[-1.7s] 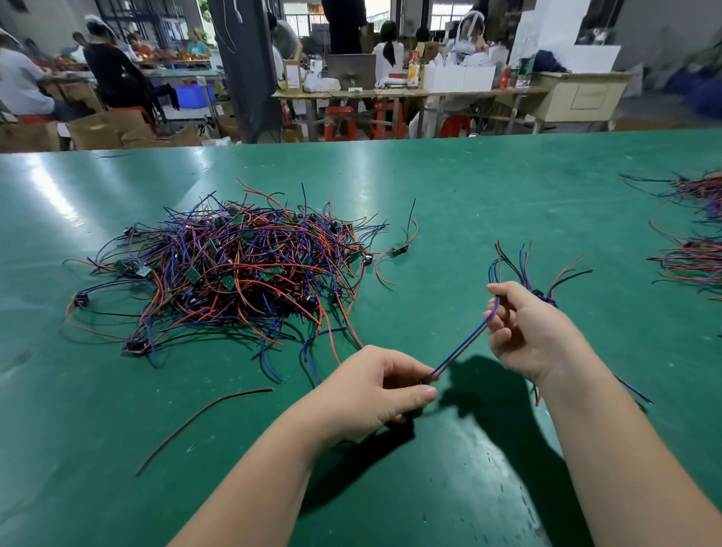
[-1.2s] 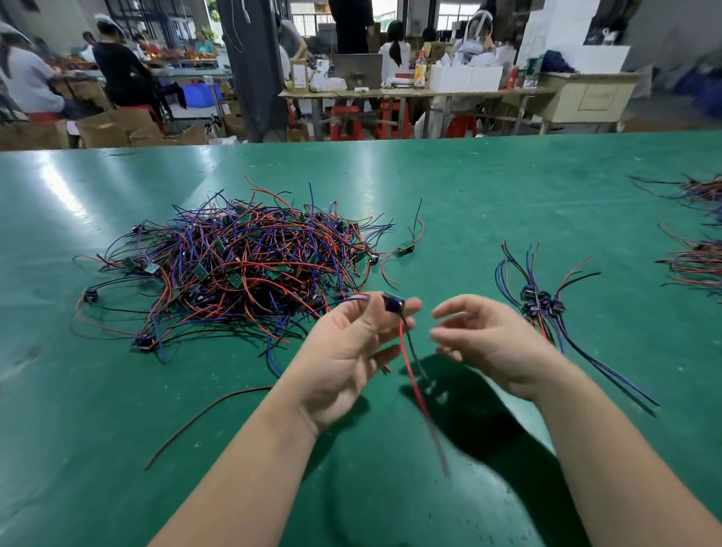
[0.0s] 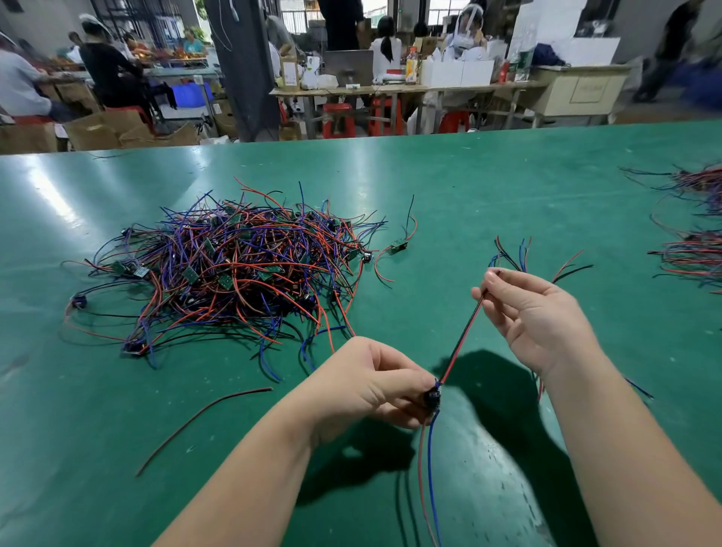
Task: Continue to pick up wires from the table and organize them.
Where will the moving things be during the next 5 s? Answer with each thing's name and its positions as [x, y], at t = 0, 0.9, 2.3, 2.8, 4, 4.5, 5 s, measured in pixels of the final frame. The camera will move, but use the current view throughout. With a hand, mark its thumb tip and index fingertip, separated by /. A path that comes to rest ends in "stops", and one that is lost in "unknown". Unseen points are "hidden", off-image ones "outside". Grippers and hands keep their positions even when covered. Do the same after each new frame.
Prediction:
small circuit module with colored wires: [431, 398] [432, 335] hidden [499, 314] stops
small circuit module with colored wires: hidden hidden [413, 289] [383, 314] [406, 258] [428, 221] [404, 227]
left hand: [433, 383]/[439, 397] [397, 340]/[407, 347] [411, 308]/[408, 351] [372, 302]/[385, 304] [331, 332]/[324, 343] [322, 326]/[324, 339] [332, 316]/[338, 315]
right hand: [480, 277]/[487, 275] [434, 343]/[431, 335] [416, 305]/[410, 294] [391, 349]/[388, 328] [415, 278]/[392, 259] [431, 220]/[423, 222] [407, 230]/[401, 226]

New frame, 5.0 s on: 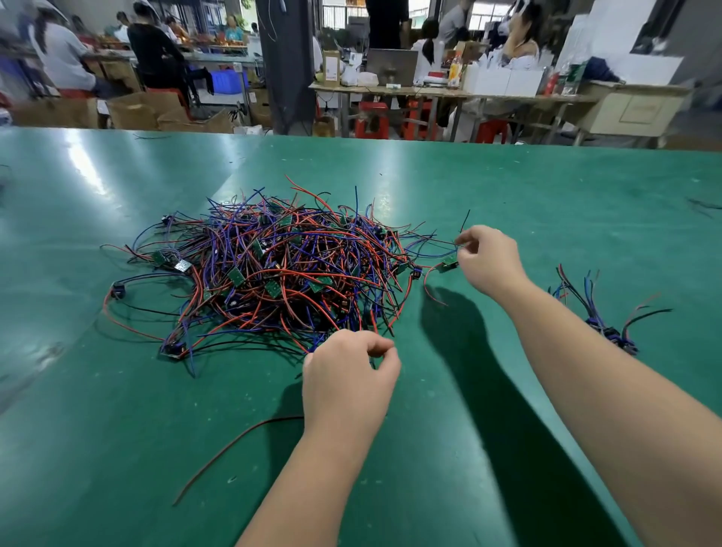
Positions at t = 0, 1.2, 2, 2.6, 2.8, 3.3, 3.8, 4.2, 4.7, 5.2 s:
small circuit module with colored wires: [460, 245] [501, 253] stops
small circuit module with colored wires: [320, 341] [473, 395] [491, 465] [431, 337] [475, 380] [486, 408] [486, 426] [453, 377] [579, 312] [598, 333]
left hand: [390, 341]/[396, 341] [485, 378]/[506, 396] [528, 466]/[548, 476] [455, 341]/[427, 332] [507, 403]/[498, 370] [509, 397]/[508, 402] [512, 412]/[503, 421] [461, 354]/[459, 366] [453, 348]/[461, 343] [359, 342]/[332, 306]
right hand: [467, 250]/[459, 243] [480, 370]/[463, 371] [553, 316]/[561, 328] [486, 368]/[466, 355] [489, 354]/[478, 358] [490, 361]/[495, 362] [606, 327]/[623, 315] [446, 395]/[452, 368] [580, 323]/[575, 312] [598, 356]/[588, 357]

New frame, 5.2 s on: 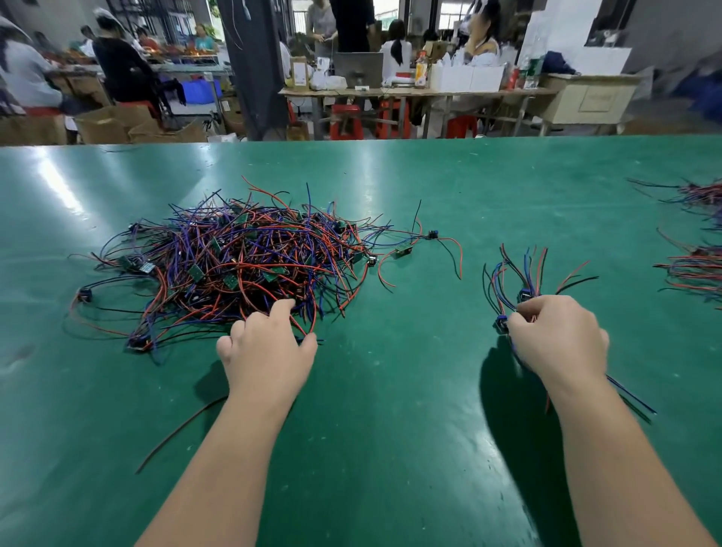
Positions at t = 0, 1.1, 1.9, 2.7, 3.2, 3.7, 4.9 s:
small circuit module with colored wires: hidden [397, 292] [412, 380] [368, 300] [409, 356] [434, 426] [526, 315]
left hand: [311, 324]/[286, 293] [399, 310]/[419, 316] [432, 372]/[437, 398] [371, 298]/[374, 308] [415, 329]/[425, 346] [458, 407]/[447, 422] [322, 336]/[324, 335]
right hand: [521, 318]/[515, 321] [429, 316]/[424, 296] [414, 329]/[416, 333] [400, 339]/[389, 324] [422, 323]/[420, 334] [466, 290]/[475, 294] [524, 323]/[531, 321]

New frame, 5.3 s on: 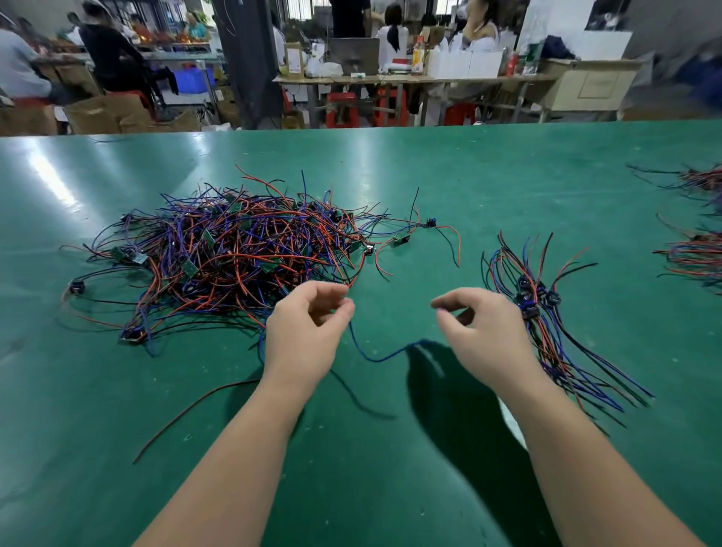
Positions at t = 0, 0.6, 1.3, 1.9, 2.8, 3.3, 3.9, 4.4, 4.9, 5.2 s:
loose blue wire: [372, 359] [359, 346] [404, 287] [444, 236] [444, 236] [444, 236] [444, 236] hidden hidden hidden
loose black wire: hidden hidden hidden hidden [435, 296] [429, 302] [471, 210] [464, 244] stops
small circuit module with colored wires: hidden hidden hidden hidden [401, 359] [347, 311] [341, 303] [389, 351] [414, 336] [408, 328]
left hand: [349, 304]/[350, 293] [346, 295]/[340, 284] [284, 301]/[263, 296] [262, 310]/[230, 304] [433, 360]/[416, 356] [340, 283]/[363, 293] [344, 275]/[391, 276] [407, 352]/[384, 257] [421, 320]/[420, 343] [415, 323]/[416, 337]
right hand: [438, 309]/[429, 309] [382, 354]/[362, 348] [416, 247]/[422, 197] [415, 327]/[405, 309] [410, 299]/[392, 295] [408, 300]/[370, 312] [449, 206]/[458, 243] [384, 324]/[386, 332] [415, 306]/[406, 290] [419, 309]/[405, 290]

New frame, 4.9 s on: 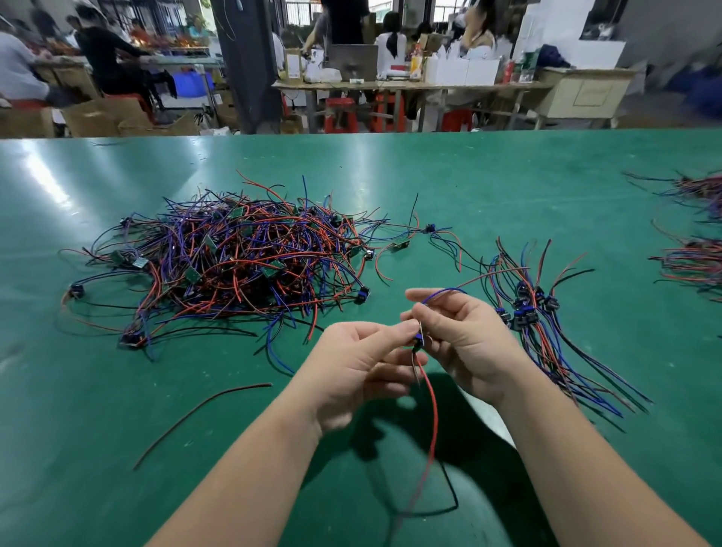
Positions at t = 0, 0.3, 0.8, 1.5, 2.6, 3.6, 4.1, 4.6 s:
small circuit module with colored wires: [415, 341] [410, 333] [416, 342] [437, 398] [423, 316] [407, 427] [397, 344] [546, 291]
left hand: [422, 325]/[421, 348] [417, 328]/[417, 342] [427, 358]/[416, 352] [445, 410]/[457, 390] [407, 347]/[407, 327] [430, 416]/[409, 400] [395, 324]/[392, 333] [339, 327]/[329, 308]
right hand: [416, 311]/[407, 295] [420, 315]/[406, 295] [407, 320]/[407, 318] [471, 268]/[490, 283] [427, 297]/[416, 292] [469, 282]/[463, 292] [378, 354]/[383, 335] [548, 294]/[547, 289]

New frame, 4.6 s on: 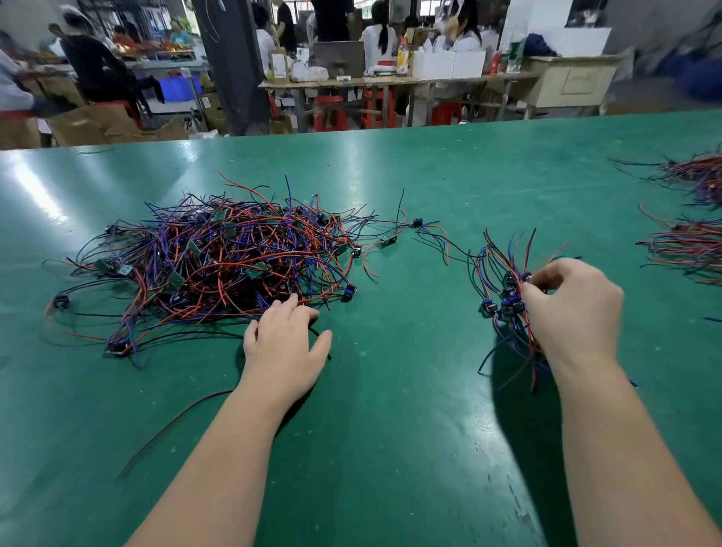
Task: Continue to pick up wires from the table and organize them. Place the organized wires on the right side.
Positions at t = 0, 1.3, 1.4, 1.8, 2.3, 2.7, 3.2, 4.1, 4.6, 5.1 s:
small circuit module with colored wires: [347, 293] [454, 304] [448, 305] [404, 344] [428, 371] [426, 381] [354, 294] [405, 347] [403, 409] [380, 315]
left hand: [325, 326]/[316, 308] [409, 362]/[404, 355] [416, 379]/[411, 369] [418, 349]/[395, 341] [434, 381]/[429, 383] [431, 393]/[425, 390] [350, 299]/[364, 291] [408, 336]/[418, 343] [428, 404]/[411, 395] [369, 299]/[387, 320]
right hand: [532, 284]/[530, 279] [444, 274]/[438, 270] [441, 286]/[439, 270] [399, 324]/[388, 302] [438, 288]/[445, 297] [466, 274]/[471, 281] [412, 319]/[416, 308] [405, 308]/[407, 314] [471, 267]/[474, 257] [375, 326]/[388, 321]

